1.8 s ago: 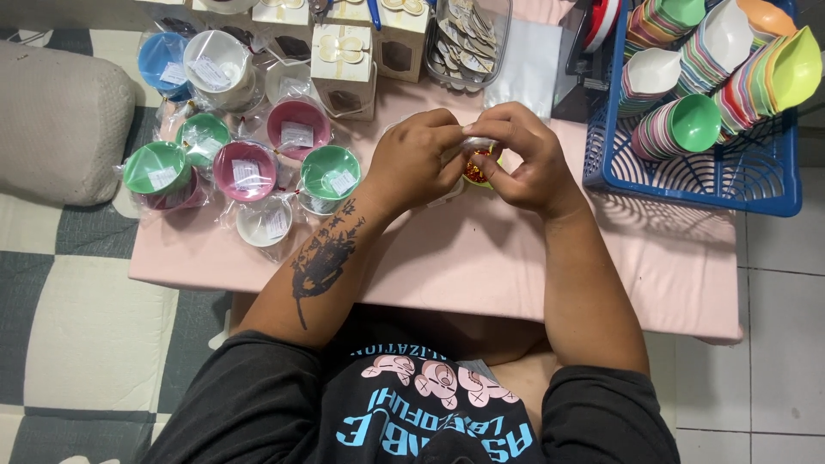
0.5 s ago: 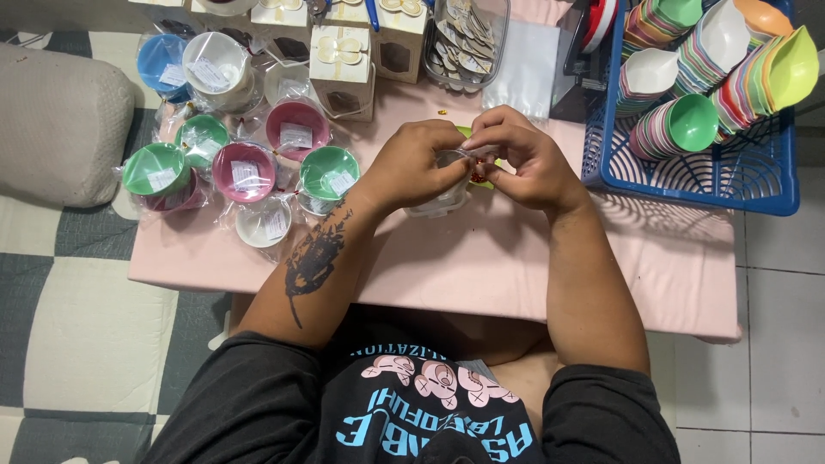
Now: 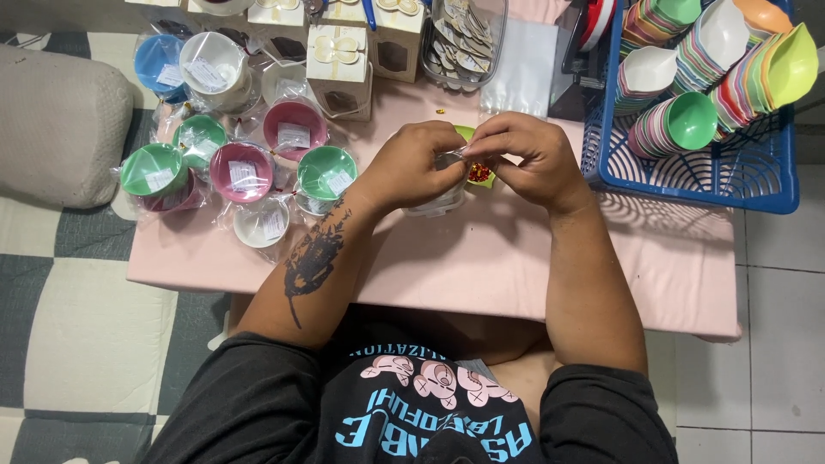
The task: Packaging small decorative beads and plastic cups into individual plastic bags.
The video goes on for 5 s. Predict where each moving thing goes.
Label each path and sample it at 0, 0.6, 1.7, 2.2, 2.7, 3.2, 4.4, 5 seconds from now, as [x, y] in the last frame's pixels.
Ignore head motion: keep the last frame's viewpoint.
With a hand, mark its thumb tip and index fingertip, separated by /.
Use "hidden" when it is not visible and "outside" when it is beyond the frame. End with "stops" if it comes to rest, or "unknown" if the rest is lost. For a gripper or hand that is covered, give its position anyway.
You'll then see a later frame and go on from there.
white cup in clear plastic bag: [447, 165] [450, 156] [461, 147] stops
left hand: [469, 164]/[471, 158] [465, 159]/[472, 149] [463, 142]/[477, 135] [468, 144]/[471, 132] [469, 140]/[468, 132] [470, 140]/[465, 136] stops
right hand: [471, 154]/[464, 151] [476, 145]/[470, 144] [484, 138]/[477, 133] [478, 132]/[479, 124] [478, 132]/[482, 123] [484, 128]/[482, 122] [507, 115]/[505, 111] [483, 125]/[482, 124]

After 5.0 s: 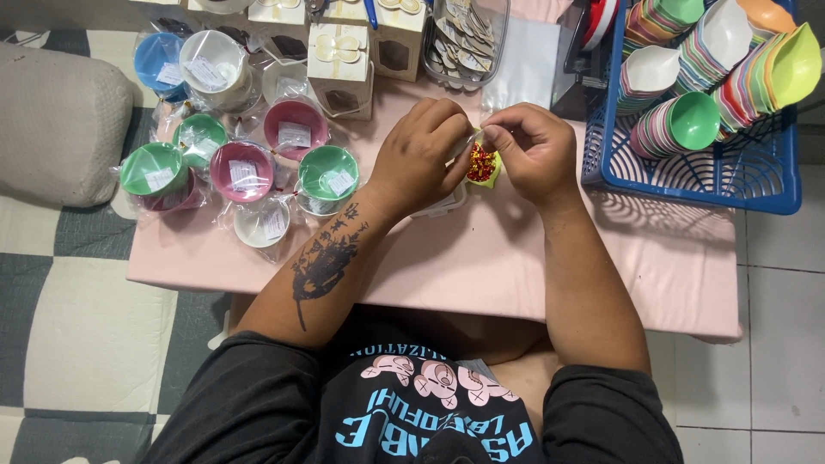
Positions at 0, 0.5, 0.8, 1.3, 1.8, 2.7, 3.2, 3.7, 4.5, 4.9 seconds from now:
white cup in clear plastic bag: [464, 146] [446, 169] [445, 183] [441, 188] [449, 169] [462, 141] [465, 134] [453, 169] [448, 178] [449, 174]
left hand: [469, 142]/[464, 137] [466, 138]/[462, 149] [468, 156]/[463, 164] [465, 168]/[462, 177] [456, 140]/[472, 137] [476, 163]/[484, 108] [478, 139]/[489, 120] [463, 123]/[478, 121] [484, 169]/[477, 151] [474, 147]/[469, 151]
right hand: [486, 124]/[485, 123] [484, 155]/[491, 104] [463, 168]/[466, 137] [464, 166]/[467, 156] [478, 146]/[483, 146] [491, 130]/[497, 128] [490, 125]/[493, 119] [479, 143]/[481, 139] [472, 154]/[473, 148] [473, 143]/[473, 141]

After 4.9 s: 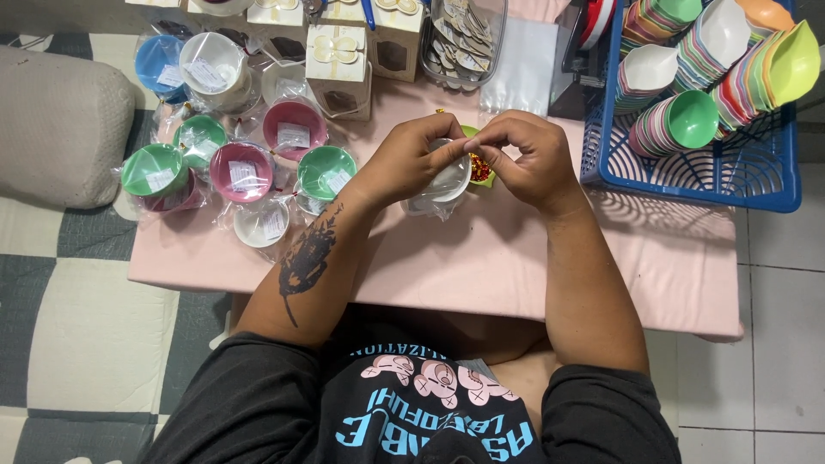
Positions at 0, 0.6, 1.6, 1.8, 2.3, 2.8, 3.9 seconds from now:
white cup in clear plastic bag: [446, 173] [444, 168] [442, 164] [440, 162] [439, 157] stops
left hand: [471, 145]/[466, 149] [471, 156]/[470, 150] [467, 149]/[466, 143] [464, 146]/[463, 138] [462, 133]/[460, 127] stops
right hand: [469, 141]/[469, 139] [474, 139]/[474, 139] [486, 123]/[487, 123] [502, 109]/[504, 111] [494, 137]/[488, 134] [488, 146]/[482, 136] [482, 138]/[480, 135]

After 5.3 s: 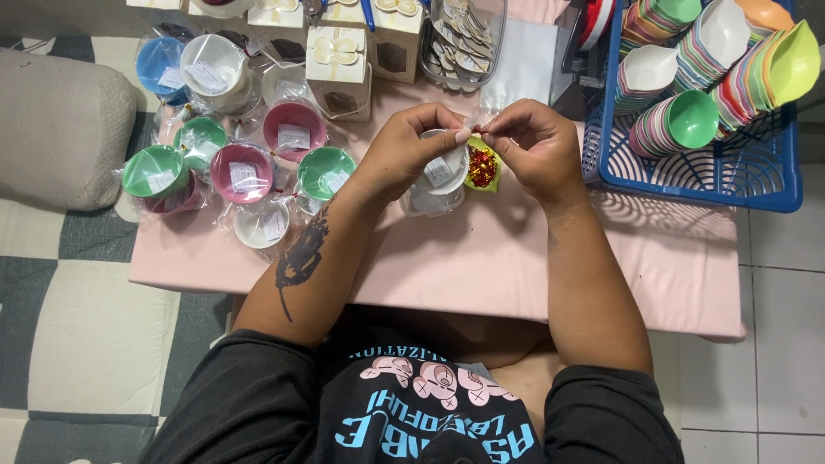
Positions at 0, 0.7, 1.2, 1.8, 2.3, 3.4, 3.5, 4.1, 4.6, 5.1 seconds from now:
right hand: [480, 136]/[492, 128] [479, 135]/[493, 125] [479, 136]/[494, 125] [474, 137]/[482, 125] [477, 128]/[478, 124] [467, 148]/[473, 120] [466, 148]/[472, 122] [469, 154]/[474, 116] [471, 155]/[475, 117] [470, 146]/[475, 114]

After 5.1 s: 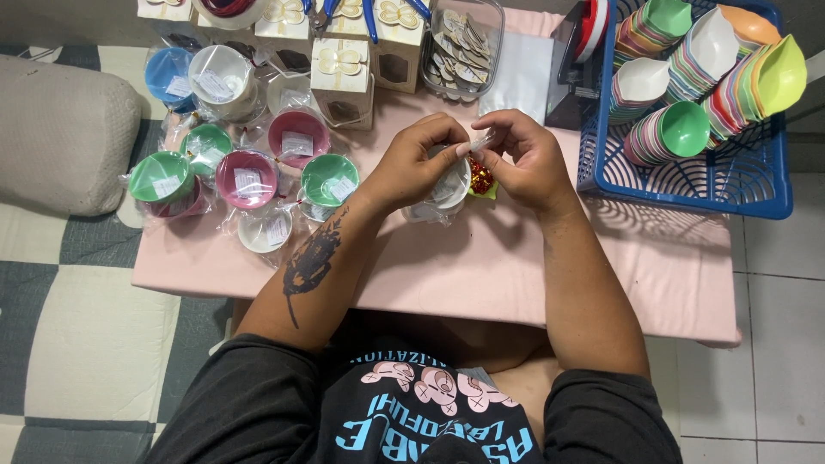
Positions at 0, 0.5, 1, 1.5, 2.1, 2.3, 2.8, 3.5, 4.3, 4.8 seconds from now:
white cup in clear plastic bag: [447, 180] [445, 175] [458, 161] stops
left hand: [468, 147]/[468, 149] [465, 142]/[465, 147] [458, 135]/[461, 141] [456, 134]/[460, 140] [466, 140]/[466, 140] [468, 138]/[470, 125] [470, 140]/[468, 129] [471, 139]/[465, 131] [468, 134]/[462, 128] [468, 139]/[457, 145]
right hand: [471, 152]/[476, 122] [473, 144]/[485, 124] [478, 132]/[480, 129] [471, 132]/[472, 130] [475, 131]/[478, 138] [477, 132]/[481, 141] [477, 130]/[477, 143] [481, 129]/[479, 139] [476, 132]/[478, 134] [476, 137]/[478, 140]

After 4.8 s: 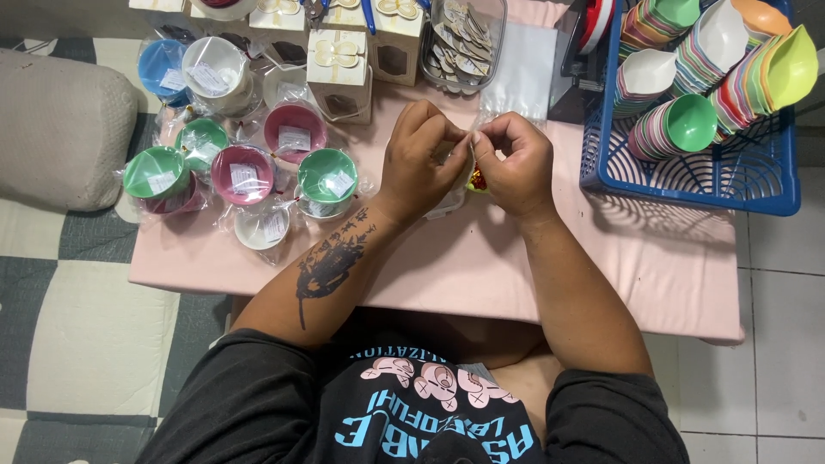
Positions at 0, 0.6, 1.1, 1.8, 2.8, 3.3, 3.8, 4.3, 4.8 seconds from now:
white cup in clear plastic bag: [454, 161] [456, 161] [459, 167] [453, 170] [442, 181] [441, 183] [441, 185] [443, 188] [458, 195]
left hand: [468, 133]/[457, 140] [471, 135]/[462, 137] [470, 129]/[467, 118] [470, 132]/[462, 124] [469, 143]/[465, 140] [470, 146]/[466, 142] [471, 149]/[467, 148] [471, 151]/[467, 150] [483, 158]/[488, 154]
right hand: [477, 131]/[479, 134] [479, 129]/[482, 133] [477, 129]/[477, 133] [478, 130]/[472, 134] [474, 144]/[479, 143] [474, 150]/[479, 147] [474, 150]/[488, 139] [475, 154]/[483, 115] [485, 137]/[481, 134]

